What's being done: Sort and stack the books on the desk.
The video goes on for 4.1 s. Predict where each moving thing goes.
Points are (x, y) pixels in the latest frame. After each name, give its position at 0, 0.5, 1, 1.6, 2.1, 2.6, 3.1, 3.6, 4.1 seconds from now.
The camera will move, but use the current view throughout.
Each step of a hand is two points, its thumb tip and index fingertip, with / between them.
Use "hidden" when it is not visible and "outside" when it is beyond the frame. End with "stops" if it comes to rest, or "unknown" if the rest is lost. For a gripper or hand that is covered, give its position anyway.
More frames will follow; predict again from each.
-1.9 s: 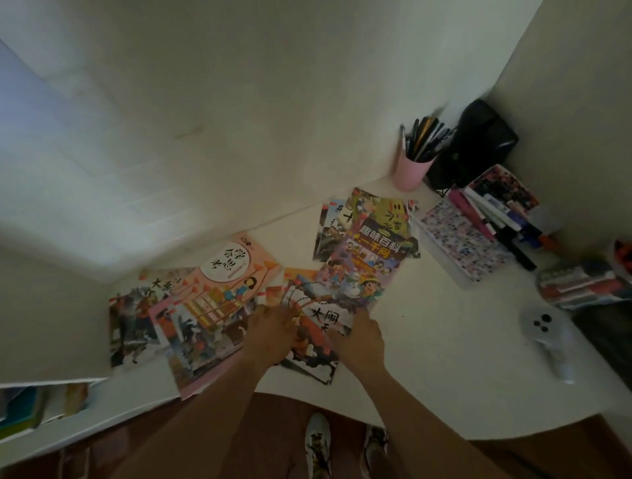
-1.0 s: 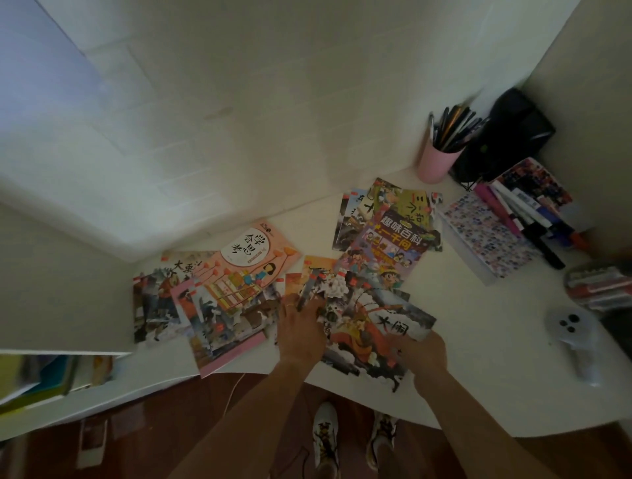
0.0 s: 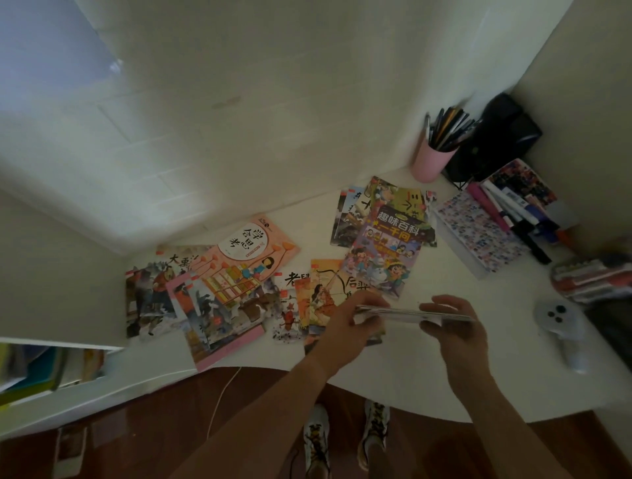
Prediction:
Monkey King picture books with grey cloud cover: (415, 316) (460, 328) (467, 323) (467, 323) hidden hidden hidden hidden hidden
picture books with orange archer cover: (336, 296) (336, 296) (345, 307) (347, 310) (453, 315) (467, 322) stops
purple cartoon encyclopedia book: (385, 252) (385, 252) (385, 252) (385, 252) (385, 252) (396, 249) (392, 282) (388, 298) (388, 298)
picture books with white mouse wedding cover: (287, 308) (287, 308) (287, 308) (287, 308) (287, 308) (287, 308) (287, 308) (322, 303) (313, 295)
left hand: (374, 320)/(380, 313) (345, 309)/(324, 294) (339, 316)/(298, 301) (335, 303)/(335, 302) (404, 306)/(394, 295) (373, 265)/(356, 258) (322, 287)/(303, 284) (321, 321)/(295, 290) (290, 291)/(293, 293)
right hand: (420, 330)/(430, 308) (473, 336)/(469, 329) (416, 328)/(420, 309) (374, 308)/(382, 318) (475, 329)/(482, 316) (424, 279)/(433, 275) (410, 281)/(415, 267) (347, 338)/(343, 313) (330, 341)/(330, 319)

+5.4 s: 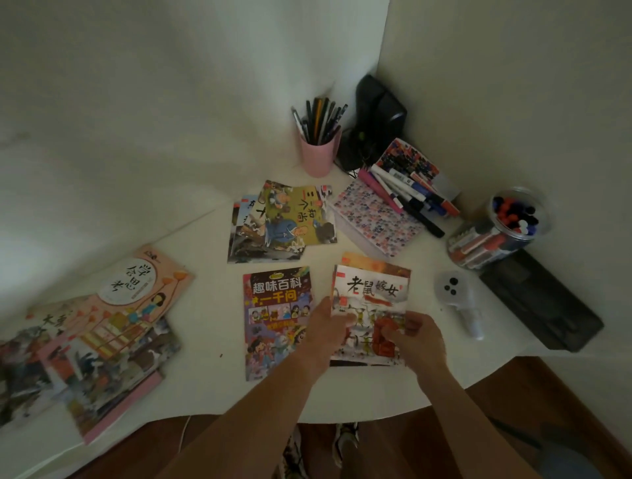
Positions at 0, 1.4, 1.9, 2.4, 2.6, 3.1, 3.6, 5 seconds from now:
picture books with yellow-green monk cover: (286, 219) (286, 219) (284, 218) (283, 214) (272, 232) (253, 282) (283, 297) (320, 333)
left hand: (355, 315)/(348, 301) (268, 313)/(263, 294) (256, 221)/(235, 232) (242, 215)/(245, 220) (223, 237)/(222, 238) (235, 309)/(233, 290) (261, 310)/(240, 286) (299, 334)/(267, 303)
right hand: (381, 326)/(404, 316) (362, 295)/(382, 285) (303, 234)/(335, 224) (319, 232)/(338, 227) (331, 233)/(335, 225) (275, 285)/(278, 270) (309, 291)/(316, 288) (340, 328)/(347, 328)

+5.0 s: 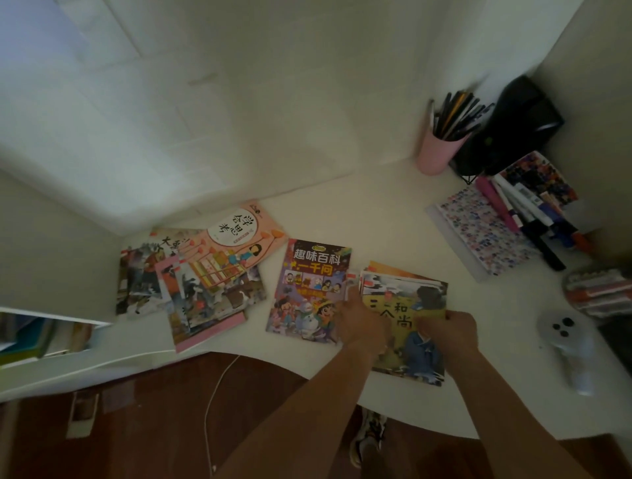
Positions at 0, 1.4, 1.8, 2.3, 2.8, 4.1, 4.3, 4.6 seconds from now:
purple cartoon encyclopedia book: (309, 290) (309, 290) (309, 290) (309, 290) (306, 285) (230, 250) (243, 242) (269, 242)
picture books with yellow-green monk cover: (403, 327) (411, 288) (422, 282) (409, 284) (424, 299) stops
peach book with white circle title: (230, 245) (230, 245) (230, 245) (230, 245) (230, 245) (227, 230) (251, 218) (303, 232)
left hand: (379, 321)/(353, 282) (387, 297)/(368, 258) (373, 257)/(383, 264) (391, 265)/(373, 262) (315, 299)/(308, 284) (221, 250)/(215, 244) (230, 271)/(226, 253) (257, 262)/(255, 255)
right hand: (422, 329)/(434, 331) (425, 299)/(430, 282) (423, 301)/(428, 283) (425, 293)/(427, 282) (430, 298)/(449, 289) (252, 273)/(256, 276) (268, 259)/(281, 254) (292, 260)/(293, 240)

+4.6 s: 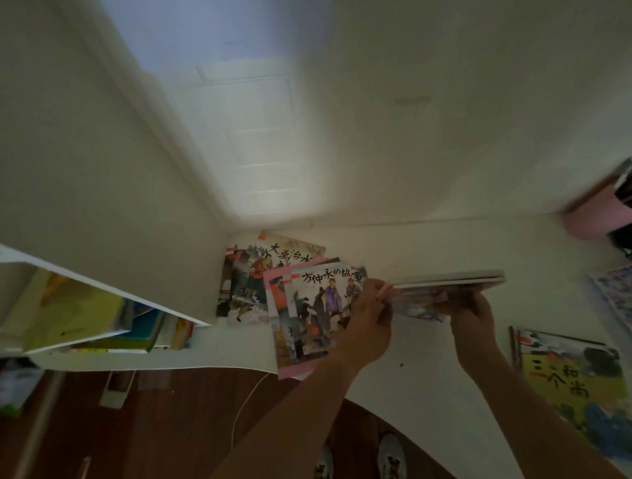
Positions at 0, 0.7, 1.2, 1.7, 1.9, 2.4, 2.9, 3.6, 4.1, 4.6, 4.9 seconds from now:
purple cartoon encyclopedia book: (442, 294) (448, 233) stops
peach book with white circle title: (444, 278) (392, 259) hidden hidden hidden hidden hidden hidden hidden hidden hidden
picture books with robed scholars cover: (324, 308) (324, 308) (327, 309) (452, 307) (512, 331) (516, 363) (429, 359) (522, 375) (542, 386) stops
pink and green idiom books: (291, 341) (291, 341) (298, 343) (355, 311) (416, 306) (441, 284) (436, 283) stops
picture books with beige flood legend cover: (257, 277) (257, 277) (257, 277) (257, 277) (257, 277) (257, 277) (257, 277) (257, 277) (257, 277) (272, 275) (281, 298)
left hand: (392, 303)/(388, 293) (305, 317)/(266, 319) (284, 311)/(288, 308) (329, 302)/(331, 294) (405, 288)/(388, 280) (451, 290)/(424, 265) (445, 383)/(438, 368) (531, 398)/(528, 384) (408, 353)/(405, 331) (253, 295)/(234, 289) (260, 311)/(239, 304)
right hand: (431, 308)/(436, 287) (377, 299)/(398, 286) (335, 315)/(360, 310) (469, 334)/(462, 323) (535, 364)/(523, 368) (568, 393)/(560, 379) (505, 397)/(504, 387) (591, 410)/(609, 409) (482, 371)/(508, 339) (290, 278)/(311, 284) (294, 293)/(309, 298)

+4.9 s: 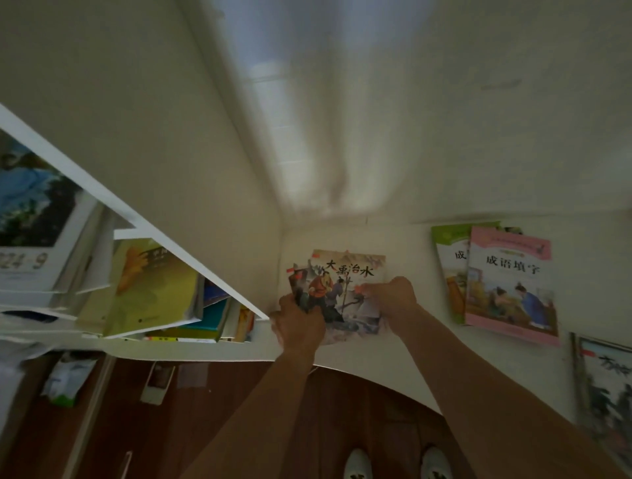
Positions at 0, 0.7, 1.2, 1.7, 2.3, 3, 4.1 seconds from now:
picture books with beige flood legend cover: (339, 294) (384, 336) (439, 324) (596, 365) outside outside outside
left hand: (319, 307)/(294, 300) (363, 338)/(359, 335) (409, 343)/(412, 316) (570, 366)/(551, 339) outside/(616, 415) outside (482, 274)/(461, 288)
right hand: (353, 289)/(369, 294) (401, 332)/(427, 321) (470, 341)/(476, 329) outside outside outside (527, 288)/(532, 304)

